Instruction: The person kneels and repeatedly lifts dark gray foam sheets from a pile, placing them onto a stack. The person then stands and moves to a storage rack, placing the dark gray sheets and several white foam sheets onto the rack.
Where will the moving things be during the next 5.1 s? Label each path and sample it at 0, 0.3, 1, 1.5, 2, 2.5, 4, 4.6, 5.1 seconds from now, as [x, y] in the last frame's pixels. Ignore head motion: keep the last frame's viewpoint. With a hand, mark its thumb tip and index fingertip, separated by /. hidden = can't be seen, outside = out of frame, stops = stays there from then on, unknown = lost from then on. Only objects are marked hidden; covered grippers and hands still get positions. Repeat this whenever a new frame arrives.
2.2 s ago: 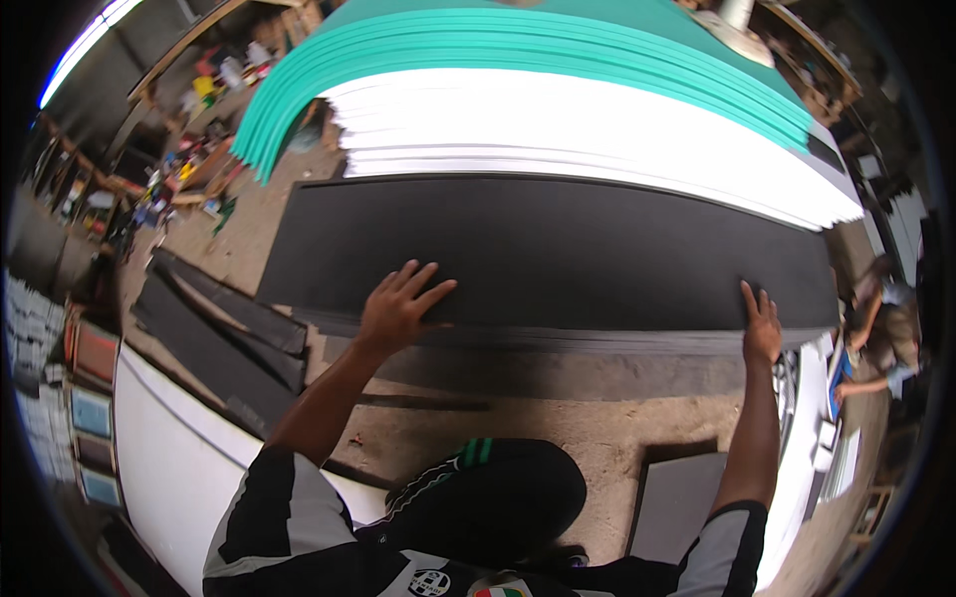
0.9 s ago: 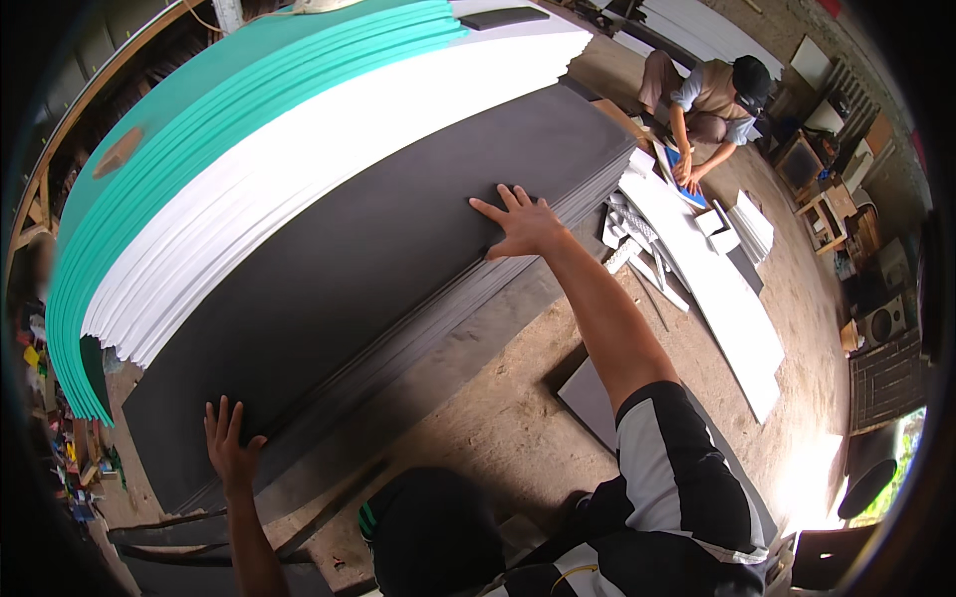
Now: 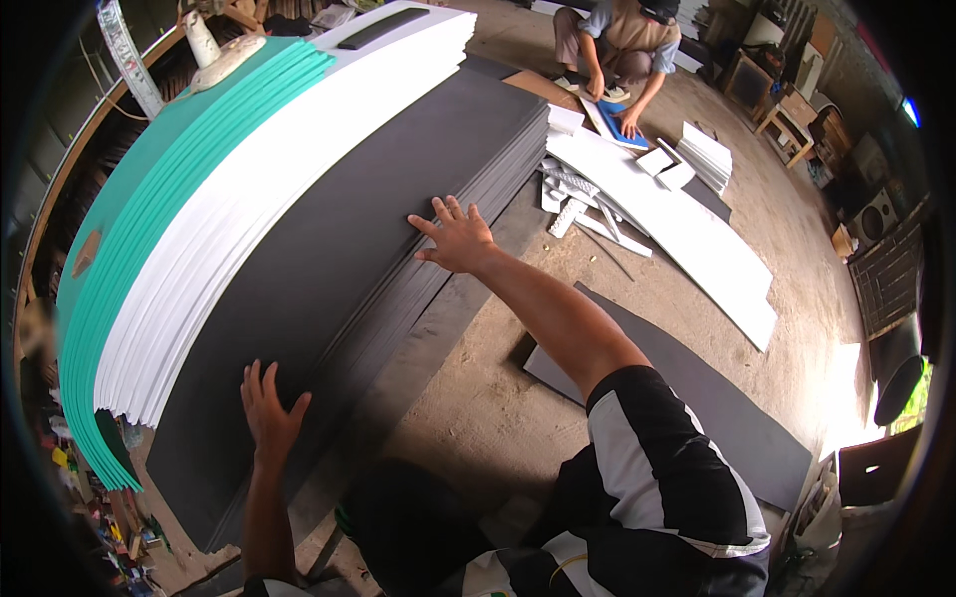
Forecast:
dark gray foam sheet: [695, 388] [695, 388] [725, 420] [745, 404] [750, 346] [653, 330] [267, 355] [282, 322] [313, 284]
left hand: [311, 394]/[275, 364] [476, 338]/[477, 290] [608, 429]/[631, 397] [634, 348]/[667, 348] [630, 284]/[674, 285] [300, 448]/[355, 408] [268, 480]/[237, 455] [267, 478]/[231, 451] [263, 475]/[225, 448]
right hand: [420, 251]/[419, 214] [515, 304]/[515, 261] [639, 448]/[652, 419] [718, 483]/[730, 463] [728, 469]/[740, 448] [740, 369]/[748, 349] [476, 191]/[433, 184] [444, 215]/[411, 184] [417, 248]/[407, 203]

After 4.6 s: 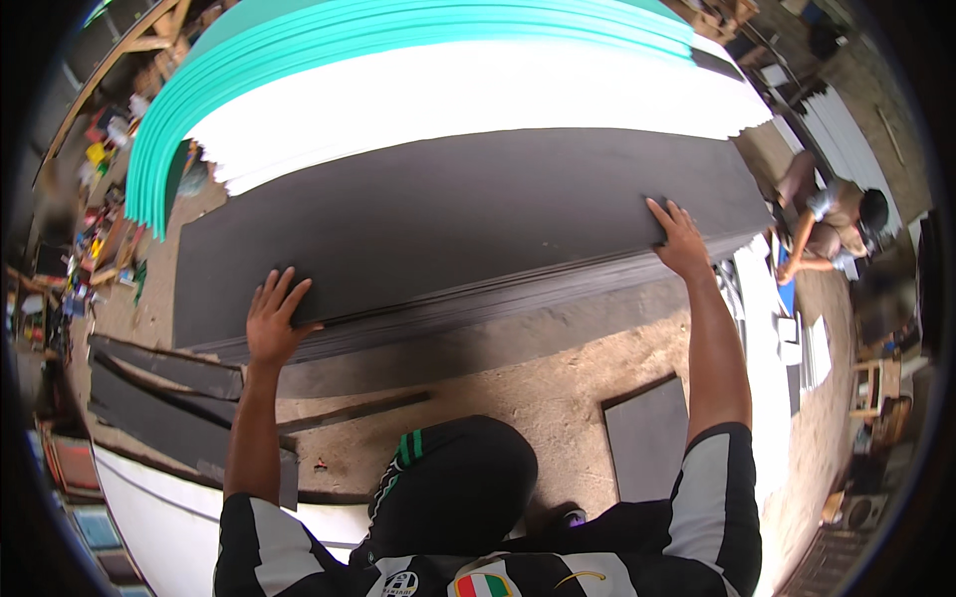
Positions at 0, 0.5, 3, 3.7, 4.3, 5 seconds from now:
dark gray foam sheet: [478, 216] [535, 210] [535, 210] [535, 210] hidden hidden
dark gray foam sheet: hidden hidden [742, 516] [747, 377] [541, 232] [447, 213]
left hand: [317, 329]/[305, 281] [313, 323]/[298, 272] [776, 442]/[784, 457] [525, 344]/[626, 329] [250, 324]/[273, 288] [305, 302]/[323, 267]
right hand: [653, 246]/[652, 201] [622, 254]/[637, 212] outside/[679, 595] [770, 484]/[785, 471] [701, 270]/[697, 240] [679, 241]/[660, 205]

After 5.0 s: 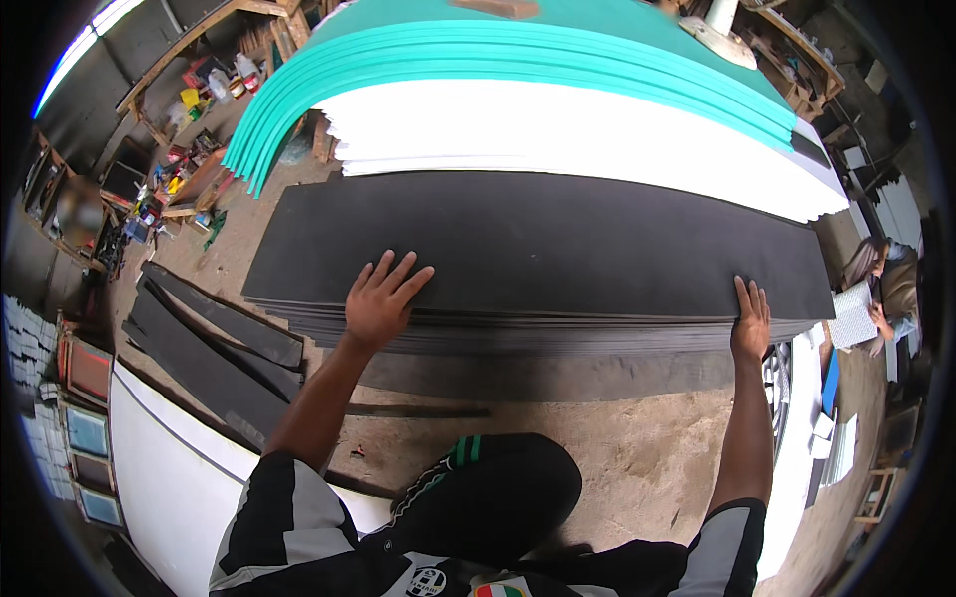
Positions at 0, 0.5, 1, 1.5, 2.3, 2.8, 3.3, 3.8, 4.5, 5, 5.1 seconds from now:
dark gray foam sheet: [553, 246] [627, 264] [334, 415] stops
left hand: [401, 296]/[430, 268] [401, 303]/[417, 268] [499, 315]/[513, 263] [512, 340]/[509, 293] unknown
right hand: [750, 315]/[740, 278] [729, 308]/[728, 270] [695, 314]/[713, 276] [668, 361]/[687, 335] unknown

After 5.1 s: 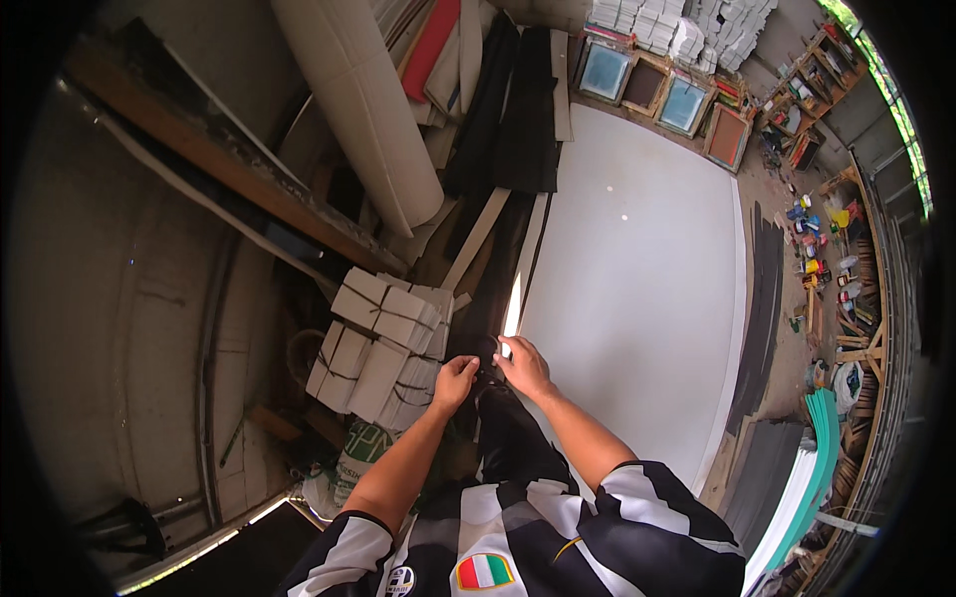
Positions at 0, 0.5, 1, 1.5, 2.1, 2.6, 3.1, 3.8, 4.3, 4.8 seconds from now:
bundle of dark foam sheets with shoe prints: [526, 116] [526, 116] [526, 116] [526, 116] [522, 122] [529, 110] [515, 96] [502, 61] [502, 62] [526, 70]
left hand: [477, 354]/[478, 356] [479, 237]/[478, 245] [524, 158]/[518, 166] [511, 149]/[499, 154] [498, 175]/[481, 176] [481, 155]/[463, 144] [478, 133]/[469, 135] [461, 94]/[460, 109] [459, 104]/[450, 117] [497, 93]/[479, 92]
right hand: [498, 351]/[504, 331] [488, 223]/[500, 215] [536, 162]/[549, 161] [539, 144]/[554, 152] [538, 168]/[557, 172] [545, 151]/[549, 155] [528, 141]/[528, 148] [489, 126]/[489, 139] [512, 103]/[514, 115] [529, 111]/[533, 116]

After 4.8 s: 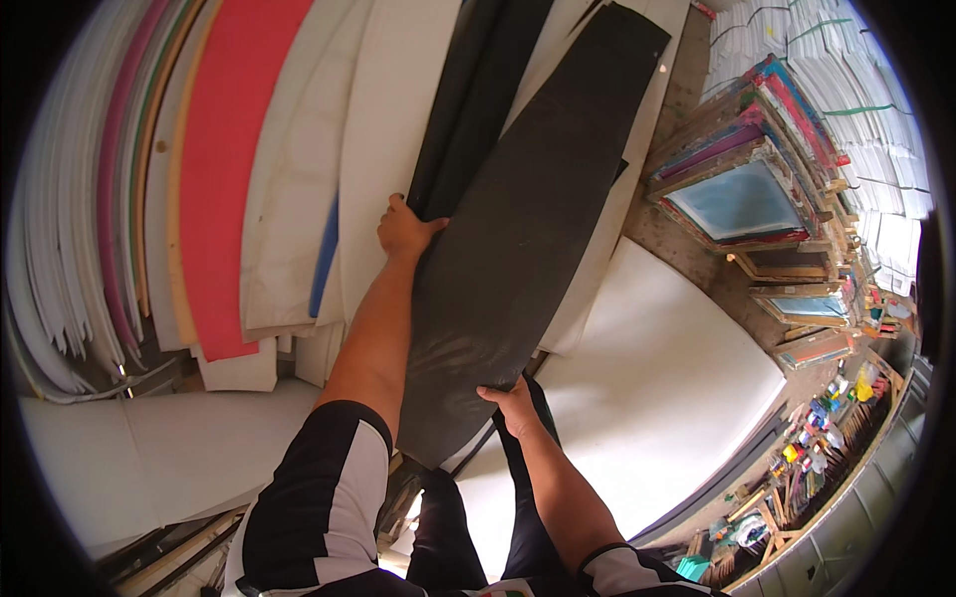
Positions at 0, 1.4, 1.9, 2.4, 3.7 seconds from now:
bundle of dark foam sheets with shoe prints: [508, 261] [490, 334] [479, 364] [400, 461] [181, 45]
rolled white foam sheet: [142, 455] [142, 455] [142, 455] [142, 455] [78, 473]
left hand: [443, 225]/[404, 202] [402, 364]/[418, 361] [362, 390]/[389, 370] [243, 562]/[266, 484] unknown
right hand: [478, 383]/[495, 356] [536, 392]/[551, 348] [560, 424]/[543, 371] outside/[650, 440] unknown

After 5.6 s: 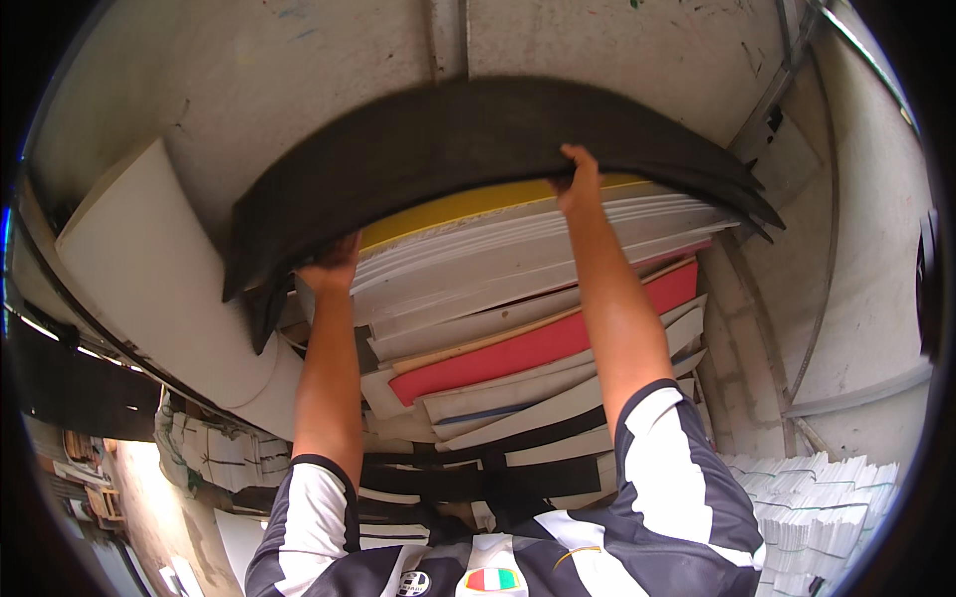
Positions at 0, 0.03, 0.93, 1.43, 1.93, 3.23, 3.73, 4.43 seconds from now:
bundle of dark foam sheets with shoe prints: [485, 137] [482, 149] [538, 177] [548, 163] [570, 154] [515, 180] [509, 188] [483, 182]
left hand: [287, 245]/[317, 221] [291, 249]/[321, 229] [286, 262]/[286, 277] [487, 265]/[478, 211] [493, 223]/[505, 177] [430, 262]/[437, 217] [463, 255]/[459, 216] [462, 338]/[454, 295]
right hand: [565, 147]/[571, 148] [559, 159]/[564, 160] [634, 199]/[641, 214] [650, 187]/[626, 194] [676, 176]/[686, 189] [538, 232]/[537, 193] [564, 228]/[556, 194] [532, 349]/[560, 325]

